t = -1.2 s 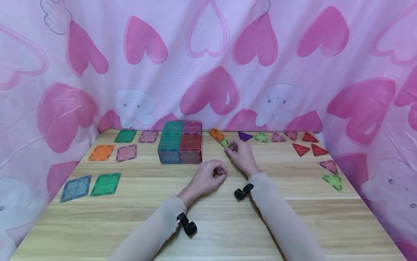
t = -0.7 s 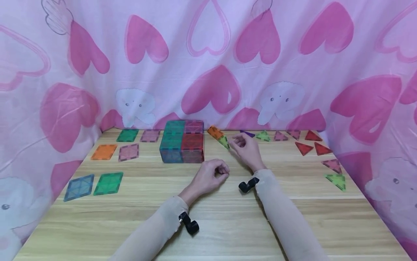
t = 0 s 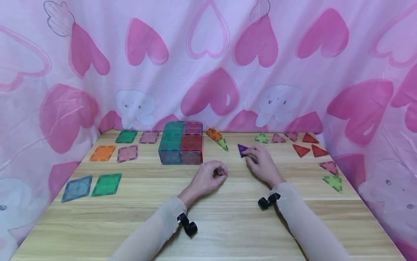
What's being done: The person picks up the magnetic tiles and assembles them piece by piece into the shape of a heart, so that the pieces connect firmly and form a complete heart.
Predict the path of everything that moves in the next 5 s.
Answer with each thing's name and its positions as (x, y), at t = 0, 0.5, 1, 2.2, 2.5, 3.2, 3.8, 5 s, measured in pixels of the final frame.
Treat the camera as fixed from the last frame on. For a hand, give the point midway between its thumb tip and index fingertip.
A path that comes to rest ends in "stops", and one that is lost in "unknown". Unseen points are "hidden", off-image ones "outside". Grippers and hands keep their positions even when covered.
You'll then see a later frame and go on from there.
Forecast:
purple triangle tile: (243, 150) (234, 171) (233, 174) (228, 173) stops
lime green triangle tile: (334, 183) (334, 183) (334, 183) (313, 177) (282, 172) (241, 170) stops
right hand: (245, 156) (245, 171) (307, 166) (310, 177) (280, 175) (240, 173) (253, 162) (323, 167)

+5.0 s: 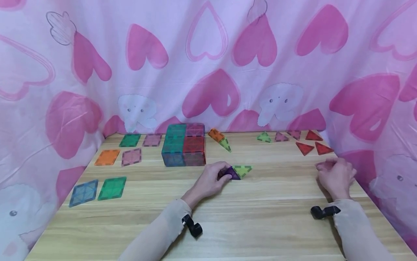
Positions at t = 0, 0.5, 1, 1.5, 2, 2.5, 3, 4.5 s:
purple triangle tile: (232, 174) (232, 174) (232, 173) (233, 174) (260, 163) (261, 148) (237, 137) (225, 133)
lime green triangle tile: (242, 171) (241, 171) (242, 171) (244, 172) (273, 162) (271, 150) (246, 139) (233, 136)
pink triangle tile: (329, 163) (296, 165) (255, 174) (256, 175) (283, 167) (280, 159) (254, 146) (240, 142)
right hand: (328, 165) (297, 164) (255, 176) (257, 176) (286, 167) (283, 160) (255, 146) (268, 143)

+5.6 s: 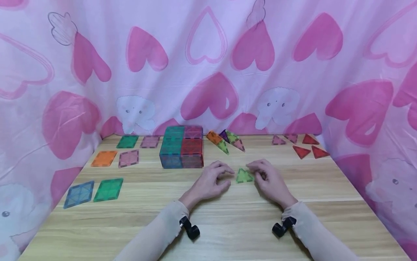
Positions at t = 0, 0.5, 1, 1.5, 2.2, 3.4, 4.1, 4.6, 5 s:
lime green triangle tile: (244, 176) (244, 176) (234, 181) (229, 178) stops
red triangle tile: (301, 152) (300, 151) (294, 156) (298, 161) (279, 162) (241, 177) stops
red triangle tile: (319, 152) (319, 152) (319, 152) (319, 152) (319, 152) (319, 152) (319, 152) (314, 158) (315, 160)
left hand: (233, 179) (238, 184) (231, 189) (233, 178) stops
right hand: (253, 171) (306, 151) (298, 161) (296, 157) (276, 162) (267, 160) (323, 154) (312, 160) (313, 157)

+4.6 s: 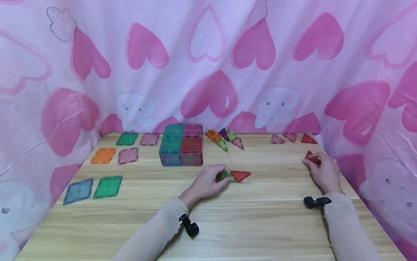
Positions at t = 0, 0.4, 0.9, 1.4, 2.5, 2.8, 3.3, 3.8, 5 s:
lime green triangle tile: (228, 176) (227, 175) (228, 175) (229, 176) (263, 147) (258, 143) (247, 136) (243, 134) (243, 134)
red triangle tile: (240, 175) (240, 175) (240, 175) (239, 175) (273, 149) (266, 145) (254, 138) (250, 136) (250, 136)
red triangle tile: (312, 157) (314, 159) (288, 165) (252, 179) (280, 156) (273, 153) (262, 145) (258, 144) (258, 144)
pink triangle tile: (277, 139) (277, 139) (277, 139) (277, 139) (277, 139) (277, 139) (277, 139) (278, 141) (272, 162)
right hand: (311, 159) (311, 156) (283, 166) (247, 184) (286, 159) (279, 155) (267, 146) (274, 137) (276, 164)

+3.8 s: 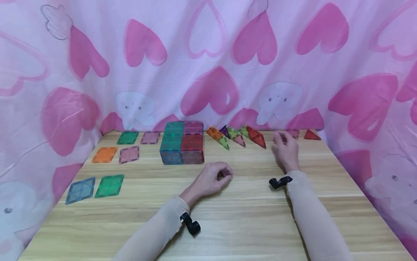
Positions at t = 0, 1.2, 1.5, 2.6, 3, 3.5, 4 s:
pink triangle tile: (280, 138) (275, 160) (258, 166) (245, 172) (235, 178) (234, 179) (230, 173)
pink triangle tile: (294, 133) (294, 133) (294, 133) (294, 133) (294, 133) (288, 147) (291, 150)
right hand: (276, 134) (278, 161) (262, 169) (304, 141) (295, 142) (291, 149) (292, 146)

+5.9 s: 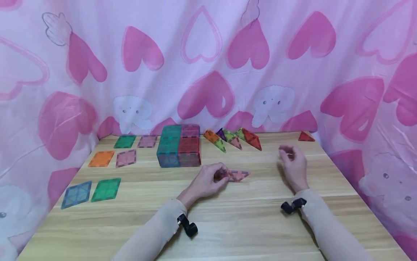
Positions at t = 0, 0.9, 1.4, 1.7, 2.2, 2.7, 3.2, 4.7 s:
pink triangle tile: (226, 175) (226, 175) (226, 175) (226, 175) (226, 175) (226, 175) (229, 178) (239, 185)
pink triangle tile: (238, 175) (238, 176) (239, 176) (238, 176) (239, 175) (238, 176) (241, 178) (251, 185)
red triangle tile: (305, 137) (304, 137) (302, 146) (298, 150) (276, 164) (252, 178) (254, 178) (263, 187)
left hand: (229, 178) (229, 179) (229, 179) (229, 179) (229, 179) (229, 179) (228, 181) (122, 187)
right hand: (284, 148) (305, 143) (302, 146) (296, 151) (271, 167) (248, 183) (252, 185) (262, 192)

